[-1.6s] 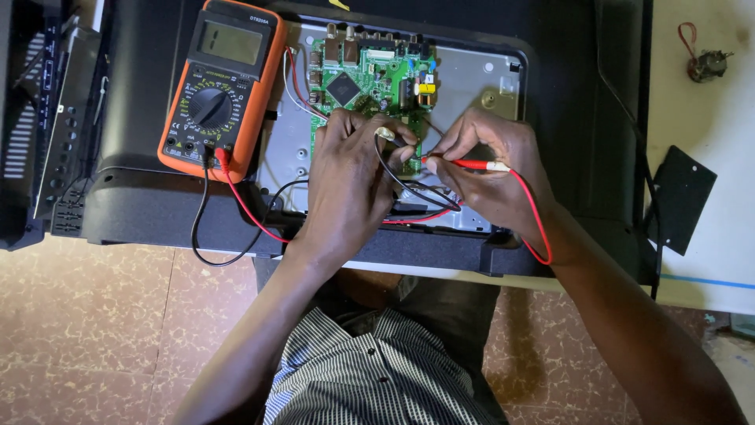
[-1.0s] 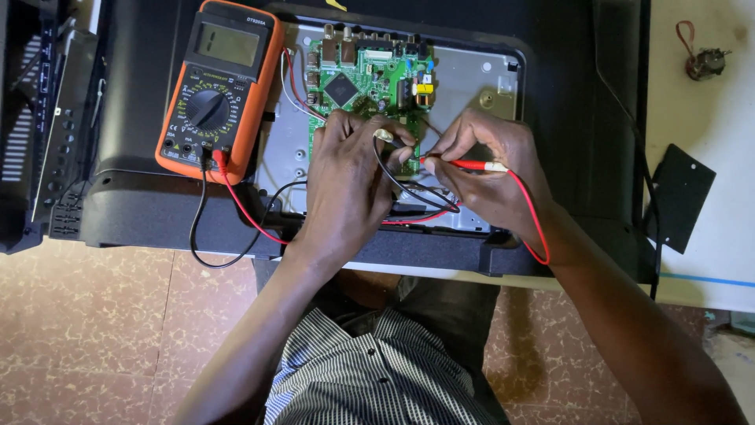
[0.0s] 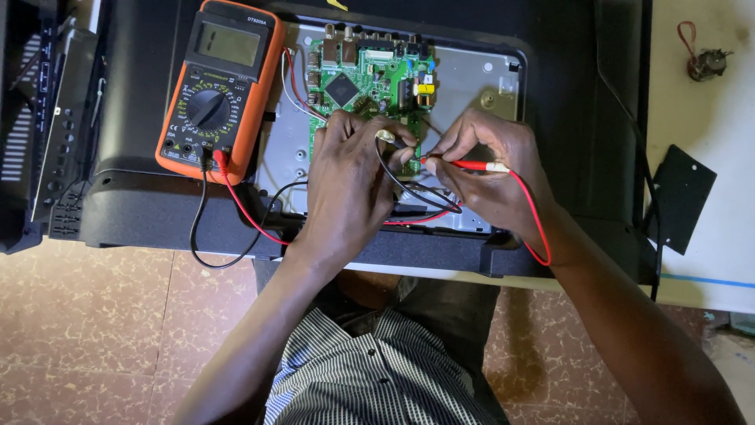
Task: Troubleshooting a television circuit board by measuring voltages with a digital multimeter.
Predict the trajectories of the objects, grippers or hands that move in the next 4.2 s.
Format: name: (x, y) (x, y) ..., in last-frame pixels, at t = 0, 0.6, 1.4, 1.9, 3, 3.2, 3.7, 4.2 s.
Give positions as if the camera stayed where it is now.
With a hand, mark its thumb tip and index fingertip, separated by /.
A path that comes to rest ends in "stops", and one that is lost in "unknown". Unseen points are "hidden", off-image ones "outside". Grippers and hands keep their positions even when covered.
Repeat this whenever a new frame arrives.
red multimeter probe: (468, 164) (468, 161) (463, 159) (457, 157) (452, 156) stops
black multimeter probe: (399, 143) (328, 158) (387, 230) (358, 209) (367, 200) stops
left hand: (408, 149)/(410, 140) (350, 155)/(348, 138) (398, 227)/(384, 224) (375, 206)/(380, 181) (383, 192)/(386, 177) stops
right hand: (425, 157)/(453, 165) (426, 160)/(448, 161) (425, 156)/(448, 157) (416, 164)/(427, 154) stops

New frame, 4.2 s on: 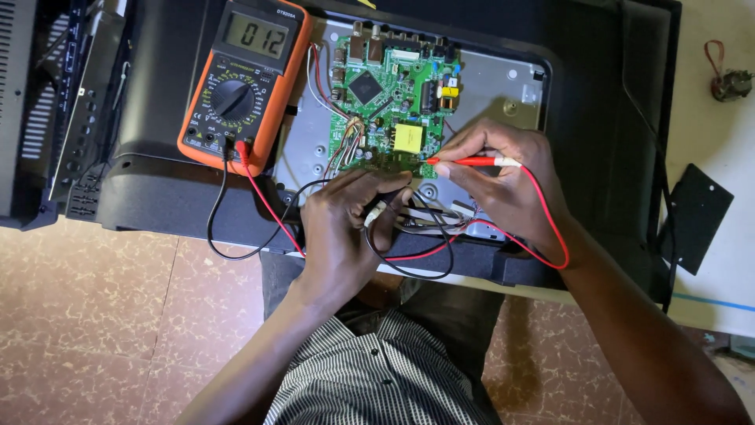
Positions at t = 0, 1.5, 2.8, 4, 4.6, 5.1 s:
red multimeter probe: (472, 162) (472, 159) (470, 159) (449, 154) stops
black multimeter probe: (388, 197) (400, 216) (406, 221) (347, 152) stops
left hand: (407, 191)/(411, 180) (400, 234)/(420, 190) (397, 236)/(423, 184) (372, 160)/(374, 147) stops
right hand: (434, 165)/(448, 164) (434, 163)/(446, 161) (434, 164)/(444, 162) (423, 159)/(413, 152) stops

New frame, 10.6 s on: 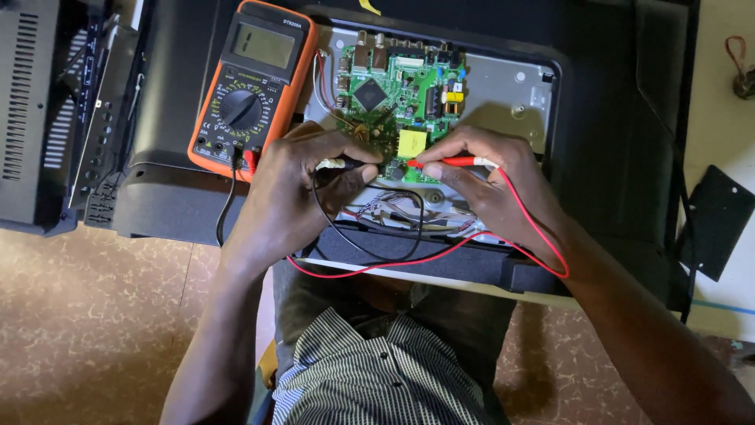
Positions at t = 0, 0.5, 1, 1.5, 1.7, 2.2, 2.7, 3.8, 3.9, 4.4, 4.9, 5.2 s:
black multimeter probe: (354, 164) (353, 162) (353, 163) (353, 163) (352, 163) (353, 168) (348, 204) hidden hidden hidden hidden hidden
left hand: (378, 171)/(379, 164) (377, 169)/(382, 160) (379, 169)/(381, 162) (378, 168)/(379, 163) (378, 170)/(380, 164) (376, 176)/(383, 163) (356, 194)/(368, 175) (378, 202)/(380, 179) (372, 203)/(381, 178) (377, 204)/(381, 178) (373, 200)/(380, 177) (366, 206)/(380, 178)

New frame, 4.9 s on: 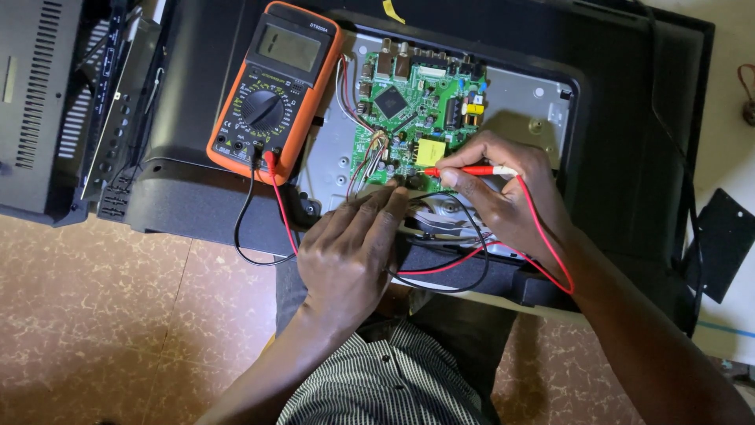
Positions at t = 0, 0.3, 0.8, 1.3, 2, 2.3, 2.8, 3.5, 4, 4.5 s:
right hand: (441, 172)/(439, 170) (441, 173)/(439, 170) (440, 173)/(440, 171) (441, 176)/(439, 171) (430, 186)/(442, 179) stops

